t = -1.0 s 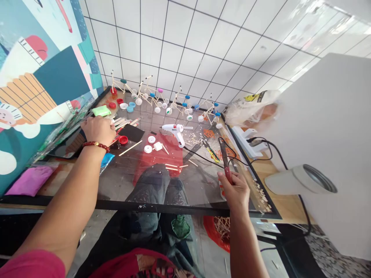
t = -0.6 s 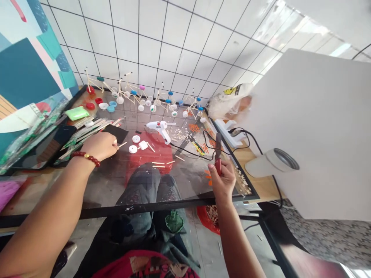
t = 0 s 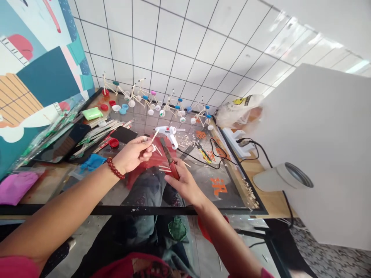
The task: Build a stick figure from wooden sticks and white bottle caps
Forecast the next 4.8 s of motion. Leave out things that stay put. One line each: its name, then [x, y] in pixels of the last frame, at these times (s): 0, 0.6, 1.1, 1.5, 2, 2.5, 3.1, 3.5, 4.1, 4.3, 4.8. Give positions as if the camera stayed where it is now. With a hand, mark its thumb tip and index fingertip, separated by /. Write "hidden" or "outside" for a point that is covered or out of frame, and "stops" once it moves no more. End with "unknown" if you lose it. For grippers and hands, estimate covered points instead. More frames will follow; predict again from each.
red-handled pliers: [170, 160] [168, 167] [170, 169] [171, 171] [171, 172] [170, 170] [168, 168] [169, 168] [168, 166] stops
short wooden stick: [152, 140] [158, 146] [156, 152] [157, 155] [158, 156] [159, 158] [160, 158] [161, 158] [161, 157] [160, 159] [162, 156]
left hand: [155, 143]/[149, 145] [158, 149]/[152, 151] [157, 154]/[155, 156] [159, 157]/[156, 159] [159, 158]/[156, 161] [162, 158]/[157, 163] [161, 160]/[159, 164] stops
right hand: [164, 176]/[160, 165] [163, 181]/[161, 174] [169, 183]/[166, 182] [171, 184]/[170, 187] [173, 185]/[171, 188] [172, 187]/[169, 186] [169, 186]/[168, 186] [171, 178]/[169, 183] [177, 185]/[167, 166] [177, 186]/[168, 167] [176, 182]/[166, 166]

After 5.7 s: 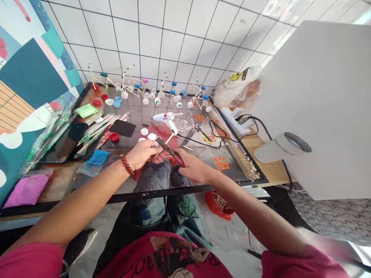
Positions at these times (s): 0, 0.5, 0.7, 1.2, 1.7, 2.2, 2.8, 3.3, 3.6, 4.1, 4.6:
red-handled pliers: [172, 153] [172, 154] [172, 154] [167, 147] [165, 154] [165, 152] [169, 145] [166, 147] [167, 144] [167, 145] [161, 153]
short wooden stick: [165, 144] [166, 145] [166, 145] [158, 136] [158, 144] [158, 142] [163, 134] [162, 136] [162, 134] hidden hidden
left hand: [167, 150]/[164, 152] [165, 152]/[164, 156] [167, 151]/[164, 154] [161, 136]/[159, 142] [168, 151]/[158, 149] [164, 142]/[158, 146] [161, 136]/[157, 143] [160, 138]/[154, 148] [161, 138]/[154, 146] [169, 142]/[162, 151] unknown
right hand: [182, 169]/[171, 156] [182, 168]/[176, 160] [182, 167]/[177, 159] [170, 159]/[169, 149] [170, 163]/[172, 154] [170, 163]/[171, 153] [172, 158]/[173, 150] [171, 159]/[172, 152] [172, 160]/[171, 153] [169, 158]/[170, 151] [166, 159]/[168, 150]

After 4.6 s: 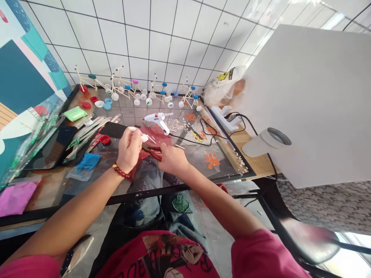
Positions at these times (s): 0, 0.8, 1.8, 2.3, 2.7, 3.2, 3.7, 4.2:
red-handled pliers: [154, 153] [192, 143] [198, 149] [196, 152] [196, 152] [195, 152] [193, 150] [188, 151]
wooden chopstick: hidden hidden hidden hidden hidden hidden [120, 115] [143, 132]
wooden chopstick: hidden hidden hidden hidden hidden hidden [122, 115] [144, 132]
clear chopstick wrapper with green print: hidden hidden hidden hidden hidden [94, 119] [120, 113] [143, 129]
right hand: [159, 159]/[161, 150] [188, 149]/[198, 143] [194, 156]/[201, 149] [193, 159]/[199, 151] [192, 159]/[199, 151] [192, 159]/[199, 152] [195, 148]/[197, 146] [146, 148]/[148, 153]

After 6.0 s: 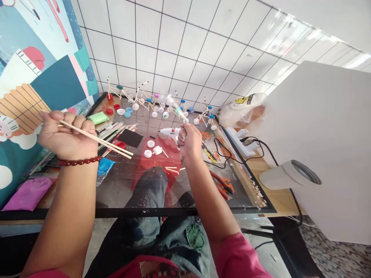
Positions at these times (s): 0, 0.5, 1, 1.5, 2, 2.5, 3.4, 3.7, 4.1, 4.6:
wooden chopstick: [96, 140] [147, 164] [158, 160] [152, 167] [147, 173] [142, 176] stops
wooden chopstick: [97, 137] [149, 163] [159, 160] [154, 167] [150, 156] [156, 143] [146, 143] [143, 138] [143, 146] [147, 152]
small wooden stick piece: hidden hidden [148, 141] [151, 144] [155, 147] [159, 150] hidden hidden hidden hidden
left hand: [47, 107]/[66, 118] [150, 129]/[149, 139] [150, 137]/[157, 136] [140, 132]/[145, 134] [139, 135]/[141, 133] [158, 144]/[159, 134] [158, 137]/[157, 144] [149, 130]/[148, 132] [155, 143]/[151, 150] [155, 149]/[152, 154]
right hand: [180, 120]/[179, 126] [145, 155]/[151, 160] [155, 158]/[158, 162] [149, 163]/[154, 167] [147, 159]/[151, 163] [159, 150]/[155, 150] [177, 141]/[171, 138] [182, 139]/[177, 139] [174, 153]/[167, 153] [172, 156]/[166, 158]

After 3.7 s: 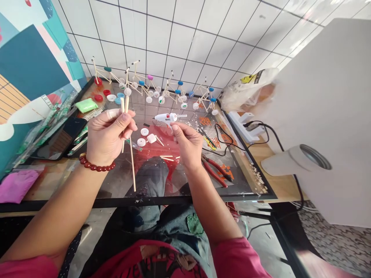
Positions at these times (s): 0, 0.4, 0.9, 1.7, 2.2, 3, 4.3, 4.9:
red-handled pliers: [213, 168] [213, 168] [213, 168] [213, 168] [213, 168] [213, 168] [203, 161] [181, 161]
wooden chopstick: [125, 124] [132, 135] [138, 141] [145, 147] [139, 159] [163, 136] [138, 108] [167, 128]
small wooden stick piece: hidden hidden hidden [160, 140] [159, 138] hidden [146, 137] hidden
left hand: [131, 114]/[131, 116] [145, 130]/[141, 138] [147, 138]/[145, 144] [161, 140]/[156, 148] [163, 144]/[156, 155] [161, 138]/[168, 143] [152, 132]/[152, 133] [169, 151]/[164, 155]
right hand: [173, 125]/[169, 125] [168, 141]/[162, 142] [167, 145]/[161, 147] [159, 135]/[156, 136] [159, 138]/[157, 139] [172, 144]/[167, 138] [208, 169]/[210, 172] [183, 178]/[178, 171]

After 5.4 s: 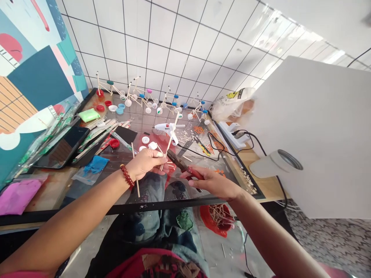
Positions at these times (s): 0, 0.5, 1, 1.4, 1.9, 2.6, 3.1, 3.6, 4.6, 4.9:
red-handled pliers: [185, 168] [180, 168] [180, 162] [176, 157] [161, 153] [157, 152] [155, 146] [145, 147] [156, 162] [196, 163]
wooden chopstick: [170, 141] [174, 150] [174, 143] [172, 138] [162, 126] [157, 127] [155, 123] [145, 121] [120, 123] [121, 126]
left hand: [174, 159]/[168, 164] [176, 168]/[169, 172] [175, 162]/[168, 168] [174, 154]/[163, 162] [158, 138]/[154, 145] [153, 137]/[150, 143] [150, 130]/[148, 139] [134, 130]/[134, 136] [123, 125]/[122, 131] [124, 136]/[117, 137]
right hand: [187, 183]/[182, 179] [184, 183]/[178, 179] [189, 174]/[182, 165] [186, 172]/[182, 166] [166, 167]/[163, 159] [160, 166]/[157, 158] [162, 160]/[160, 155] [148, 158]/[149, 153] [165, 174]/[167, 165] [195, 174]/[202, 167]

